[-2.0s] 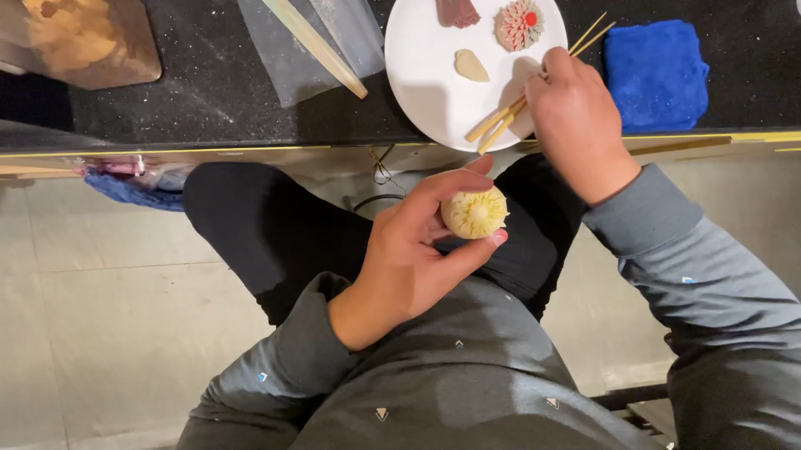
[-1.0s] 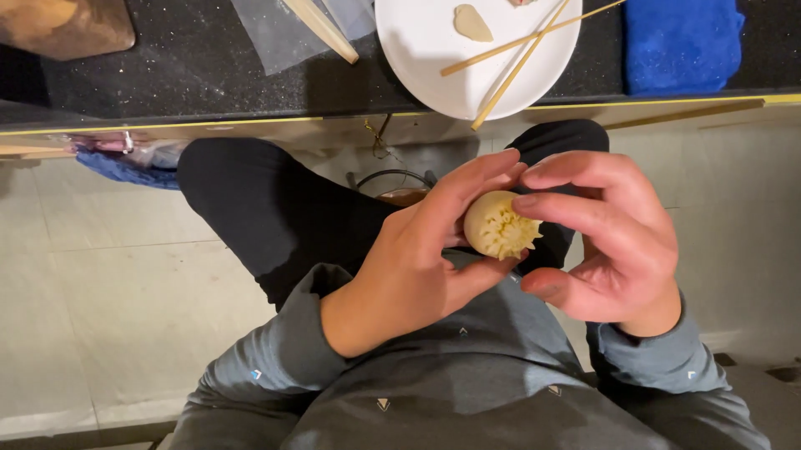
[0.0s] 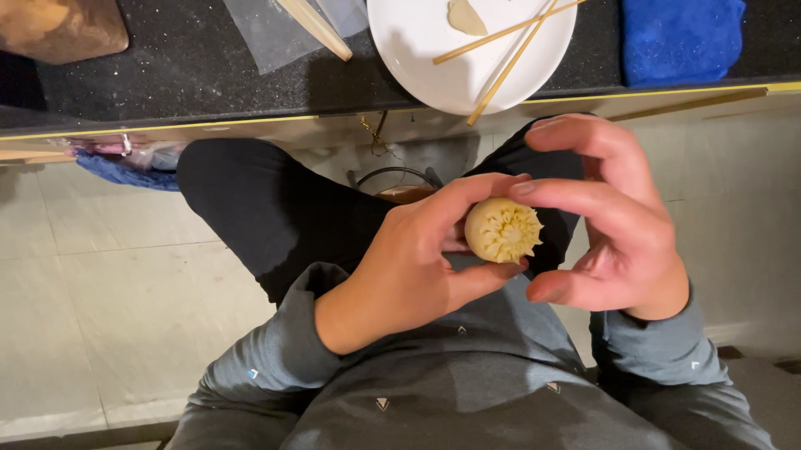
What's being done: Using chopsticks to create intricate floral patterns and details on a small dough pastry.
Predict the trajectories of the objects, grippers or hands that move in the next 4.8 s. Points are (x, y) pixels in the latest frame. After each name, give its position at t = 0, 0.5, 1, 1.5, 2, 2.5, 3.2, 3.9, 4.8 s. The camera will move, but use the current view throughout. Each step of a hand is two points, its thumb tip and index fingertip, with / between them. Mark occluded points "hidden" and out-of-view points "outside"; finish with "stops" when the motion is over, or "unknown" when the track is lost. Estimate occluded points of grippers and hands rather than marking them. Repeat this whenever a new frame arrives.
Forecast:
pale yellow flower-patterned dough pastry: (503, 230) (508, 239) (508, 237) (503, 228) (501, 230) (493, 213) (511, 213) stops
left hand: (522, 272)/(520, 186) (525, 280)/(532, 197) (522, 280)/(531, 191) (532, 271)/(518, 193) (529, 267)/(519, 195) (526, 258)/(505, 179) (472, 185)/(511, 152) (475, 183)/(519, 164) (474, 180)/(514, 162)
right hand: (539, 295)/(522, 187) (552, 303)/(523, 211) (555, 301)/(520, 220) (527, 291)/(549, 202) (525, 294)/(532, 215) (528, 283)/(566, 189) (507, 243)/(546, 181) (512, 237)/(545, 186) (511, 232)/(535, 195)

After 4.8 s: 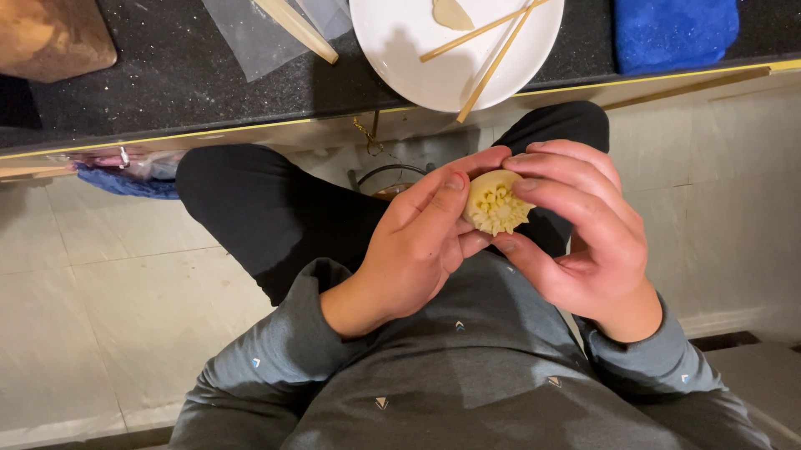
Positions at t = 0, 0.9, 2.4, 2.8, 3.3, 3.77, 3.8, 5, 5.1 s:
pale yellow flower-patterned dough pastry: (497, 202) (493, 213) (487, 213) (483, 214) (483, 214) (477, 209) (477, 209) (482, 211) (484, 212)
left hand: (459, 176)/(501, 156) (467, 181)/(517, 175) (464, 192)/(513, 160) (464, 173)/(517, 162) (462, 173)/(520, 159) (456, 169)/(505, 152) (455, 168)/(504, 151) (454, 167)/(511, 151) (451, 163)/(519, 155)
right hand: (497, 228)/(519, 190) (491, 252)/(520, 179) (486, 252)/(529, 176) (490, 235)/(509, 185) (489, 244)/(504, 203) (474, 256)/(508, 182) (472, 256)/(504, 182) (477, 241)/(510, 178) (484, 235)/(520, 175)

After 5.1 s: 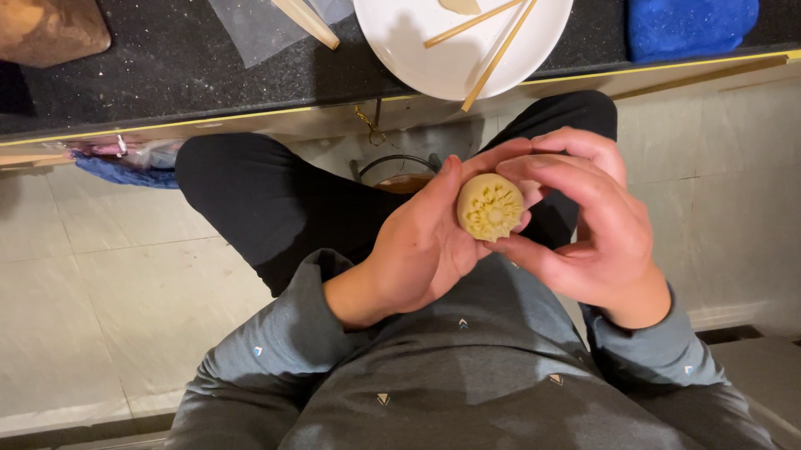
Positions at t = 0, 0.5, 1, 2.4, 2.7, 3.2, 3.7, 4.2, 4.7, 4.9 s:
left hand: (455, 155)/(526, 147) (474, 175)/(531, 165) (476, 177)/(527, 165) (470, 171)/(525, 162) (472, 172)/(523, 162) (472, 170)/(524, 161) (474, 171)/(526, 160) (463, 157)/(541, 166) (471, 164)/(534, 168) (471, 164)/(536, 162)
right hand: (488, 230)/(527, 168) (511, 226)/(521, 184) (511, 228)/(523, 193) (510, 226)/(525, 180) (511, 230)/(525, 187) (509, 230)/(520, 202) (511, 247)/(526, 189) (509, 220)/(529, 172) (507, 223)/(514, 190) (507, 225)/(520, 185)

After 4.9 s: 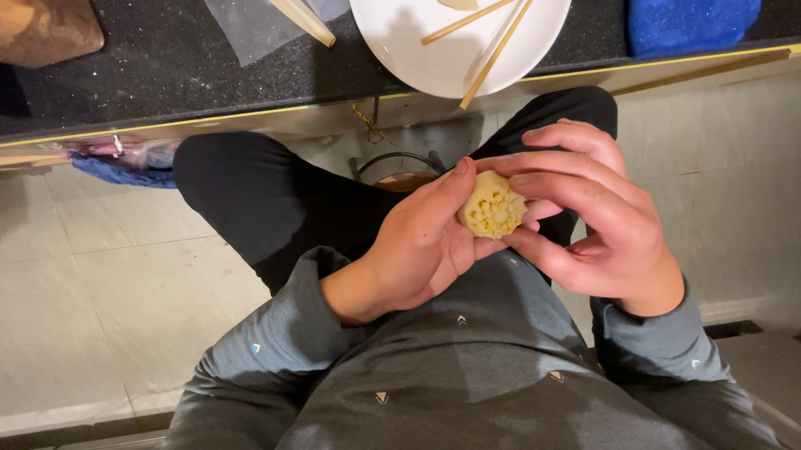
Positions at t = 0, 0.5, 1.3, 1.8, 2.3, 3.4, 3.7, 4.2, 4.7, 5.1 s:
pale yellow flower-patterned dough pastry: (492, 205) (490, 205) (477, 198) (477, 197) (477, 195) (482, 195) stops
left hand: (469, 162)/(534, 160) (466, 165)/(525, 169) (460, 164)/(515, 143) (459, 163)/(516, 144) (458, 159)/(514, 143) (462, 154)/(525, 161) stops
right hand: (506, 223)/(518, 183) (508, 225)/(513, 195) (485, 240)/(509, 196) (490, 247)/(509, 196) (489, 248)/(510, 185) (505, 206)/(515, 185) (505, 208)/(523, 178) (507, 208)/(520, 182) (508, 212)/(516, 182) (512, 224)/(515, 190)

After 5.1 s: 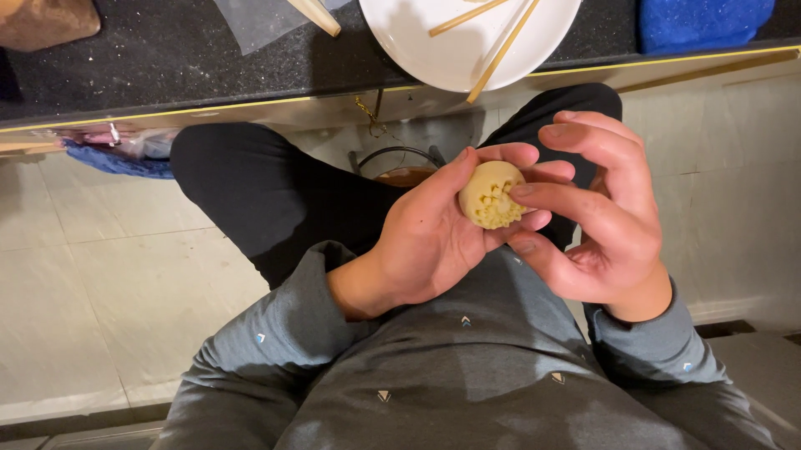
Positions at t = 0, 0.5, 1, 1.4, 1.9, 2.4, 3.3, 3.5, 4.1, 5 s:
right hand: (520, 223)/(524, 188) (515, 245)/(515, 190) (511, 238)/(512, 188) (539, 224)/(544, 176) (536, 231)/(533, 196) (534, 225)/(538, 195) (543, 245)/(544, 198) (544, 246)/(542, 201) (545, 251)/(530, 213) (537, 266)/(524, 223)

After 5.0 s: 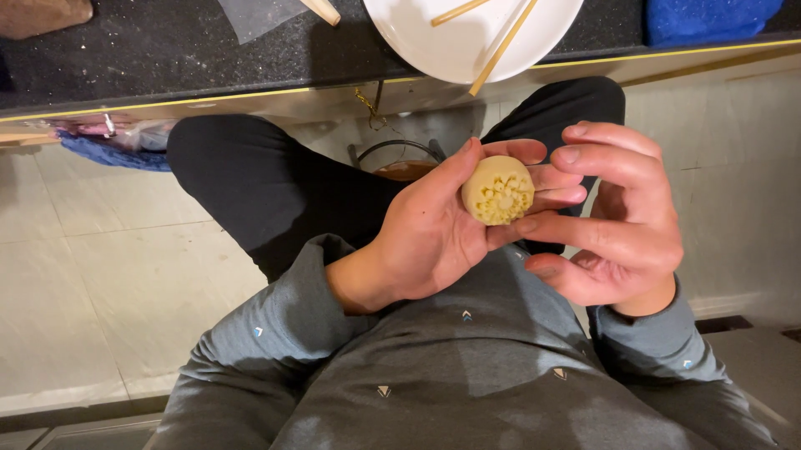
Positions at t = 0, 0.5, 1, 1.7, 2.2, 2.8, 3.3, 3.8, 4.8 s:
right hand: (539, 263)/(526, 219) (532, 272)/(512, 223) (530, 275)/(511, 226) (519, 279)/(501, 222) (524, 278)/(520, 226) (505, 274)/(505, 220) (506, 280)/(498, 237) (489, 272)/(488, 226) (511, 254)/(579, 154)

